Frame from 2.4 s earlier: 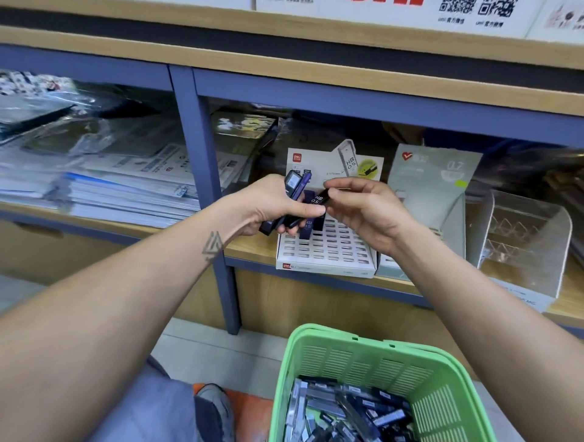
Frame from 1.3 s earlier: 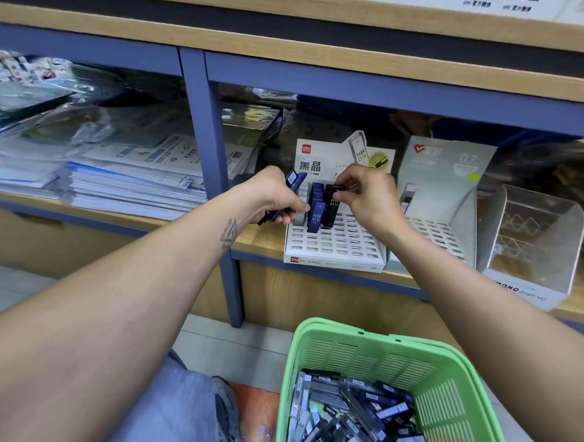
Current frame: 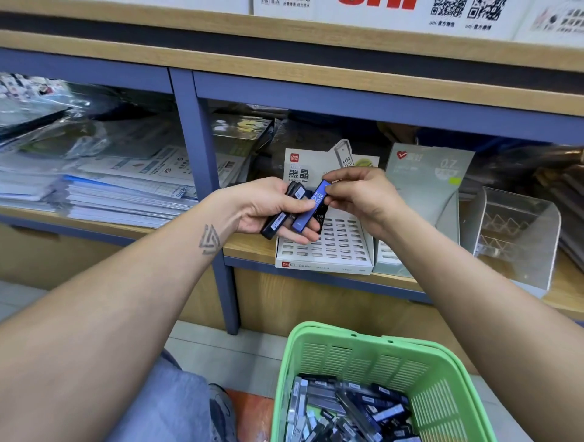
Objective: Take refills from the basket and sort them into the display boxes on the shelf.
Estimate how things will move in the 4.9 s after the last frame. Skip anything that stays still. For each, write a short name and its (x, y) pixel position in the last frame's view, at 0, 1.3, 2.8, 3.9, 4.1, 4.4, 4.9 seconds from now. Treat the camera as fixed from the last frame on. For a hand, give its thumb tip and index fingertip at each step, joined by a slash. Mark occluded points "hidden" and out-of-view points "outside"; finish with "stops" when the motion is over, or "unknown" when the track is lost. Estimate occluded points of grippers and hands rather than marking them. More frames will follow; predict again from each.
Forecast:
blue lead refill case: (311, 206) (299, 218) (306, 227) stops
black lead refill case: (296, 193) (252, 230) (299, 226) (323, 212) (318, 218) (320, 220) (321, 226)
black lead refill case: (280, 215) (266, 229) (271, 223) (295, 178) (306, 182) (303, 187) (300, 179)
left hand: (313, 210)/(314, 217) (278, 216)/(279, 226) (295, 229)/(299, 229) (310, 198)/(306, 196) (315, 205)/(313, 200) (309, 208)/(307, 205) (309, 206)/(310, 197)
right hand: (328, 192)/(324, 182) (311, 209)/(306, 204) (320, 212)/(318, 200) (334, 195)/(329, 190) (328, 202)/(323, 196) (331, 205)/(326, 201) (336, 194)/(324, 184)

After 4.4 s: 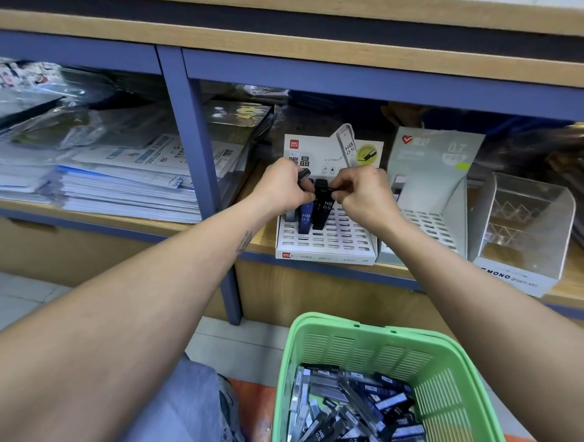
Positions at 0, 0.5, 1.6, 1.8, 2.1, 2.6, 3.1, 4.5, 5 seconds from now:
black lead refill case: (303, 174) (300, 166) (329, 196) (333, 202) (321, 212) (320, 216) hidden hidden hidden
left hand: (310, 197)/(307, 193) (310, 194)/(311, 185) (319, 198)/(315, 197) (314, 185)/(317, 182) (310, 198)/(318, 197) (311, 198)/(318, 195) (335, 207)/(336, 208) outside/(319, 428) outside/(330, 424)
right hand: (333, 193)/(327, 189) (338, 181)/(325, 171) (346, 179)/(345, 167) (339, 187)/(337, 175) (327, 199)/(327, 190) (328, 204)/(325, 201) (364, 223)/(350, 215) (361, 423)/(361, 407) (363, 428)/(365, 411)

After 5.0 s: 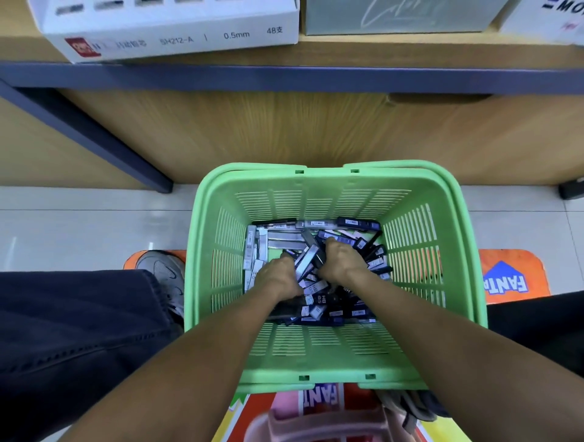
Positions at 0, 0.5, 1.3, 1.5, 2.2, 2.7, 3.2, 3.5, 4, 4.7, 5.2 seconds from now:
bunch of assorted refill cases: (303, 266) (293, 257) (302, 254) (305, 257) (300, 257) (303, 250) (301, 250) (294, 234) (249, 165) outside outside
small pale blue refill case: hidden hidden hidden hidden hidden hidden hidden (318, 212) (320, 150) outside outside
blue lead refill case: hidden hidden hidden hidden hidden hidden hidden (299, 248) (258, 175) outside outside
left hand: (297, 291)/(288, 274) (296, 271)/(291, 270) (313, 240)/(306, 253) (324, 243)/(299, 253) (322, 263)/(313, 262) (330, 266)/(297, 240) (323, 260)/(311, 246) (313, 242)/(320, 235) (291, 173)/(298, 138) outside outside
right hand: (324, 272)/(327, 256) (323, 271)/(327, 259) (304, 275)/(299, 258) (319, 280)/(297, 265) (321, 241)/(317, 225) (313, 226)/(301, 198) (312, 222)/(302, 213) (323, 220)/(311, 200) (335, 146)/(338, 115) outside outside

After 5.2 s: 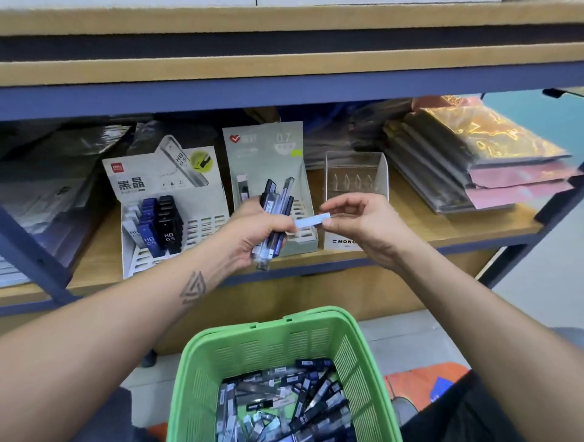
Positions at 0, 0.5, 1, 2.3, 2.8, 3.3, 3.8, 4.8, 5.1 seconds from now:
bunch of assorted refill cases: (273, 224) (296, 223) (300, 208) (298, 213) (298, 216) (287, 220) (241, 217) (89, 216) (62, 227)
small pale blue refill case: (312, 221) (335, 213) (336, 211) (341, 220) stops
blue lead refill case: (283, 228) (306, 229) (308, 223) (306, 222) (305, 226) (293, 219) (278, 209) (153, 195) (149, 224)
left hand: (299, 229)/(288, 218) (322, 226)/(313, 221) (325, 213)/(313, 201) (320, 215)/(310, 203) (321, 218)/(315, 210) (308, 212)/(308, 211) (264, 206)/(265, 207) (114, 209)/(113, 206) (98, 206)/(84, 207)
right hand: (324, 228)/(323, 209) (343, 198)/(342, 195) (349, 212)/(347, 202) (346, 222)/(344, 217) (344, 205)/(339, 201) (303, 206)/(300, 189) (278, 197)/(269, 183) (175, 193)/(170, 181) (155, 208)/(151, 198)

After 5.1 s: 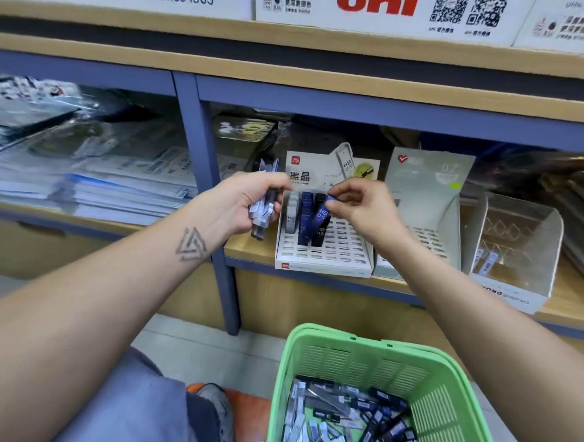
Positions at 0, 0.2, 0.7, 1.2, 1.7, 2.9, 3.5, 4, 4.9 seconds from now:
bunch of assorted refill cases: (264, 200) (265, 199) (266, 206) (273, 208) (285, 214) (372, 211) (370, 209) (370, 214) (369, 215)
blue lead refill case: (318, 217) (309, 224) (303, 231) stops
long translucent gray refill case: hidden hidden hidden (276, 209) (302, 206) (432, 195) (413, 208) (410, 209) (404, 216)
left hand: (292, 191)/(286, 190) (295, 188)/(288, 187) (295, 197)/(288, 195) (301, 205)/(294, 201) (330, 202)/(322, 203) (392, 221)/(380, 206) (376, 224)/(370, 212) stops
right hand: (329, 205)/(331, 196) (316, 209)/(314, 201) (307, 221)/(306, 219) (317, 212)/(306, 208) (317, 189)/(316, 188) (461, 186)/(463, 181) (426, 191)/(429, 189) (420, 190)/(422, 190) (411, 197)/(411, 193)

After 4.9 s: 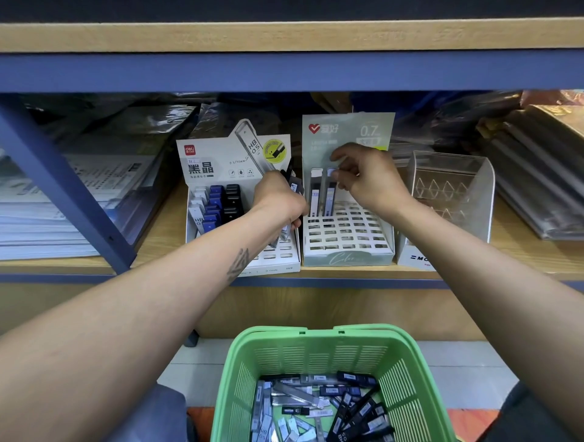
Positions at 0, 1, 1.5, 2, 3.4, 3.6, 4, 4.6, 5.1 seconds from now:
bunch of assorted refill cases: (291, 199) (291, 218) (274, 216) (256, 194) (130, 215) (134, 213) (134, 223) (131, 225) (150, 213)
silver lead refill case: hidden (298, 230) (306, 210) (299, 183) (194, 224) (197, 223) (196, 224) (186, 231) (186, 231)
small dark labeled refill case: hidden hidden hidden hidden (143, 213) (146, 212) (153, 222) (181, 202) (204, 194)
left hand: (296, 209)/(289, 198) (332, 214)/(325, 209) (312, 192)/(309, 207) (292, 202)/(282, 188) (155, 205)/(146, 202) (159, 207)/(150, 202) (170, 214)/(168, 215) (166, 207)/(169, 206) (189, 211)/(193, 198)
right hand: (332, 171)/(331, 167) (318, 194)/(322, 195) (328, 186)/(324, 180) (300, 206)/(288, 203) (184, 206)/(179, 202) (192, 209)/(188, 212) (195, 197)/(185, 196) (197, 189)/(192, 180) (219, 194)/(214, 180)

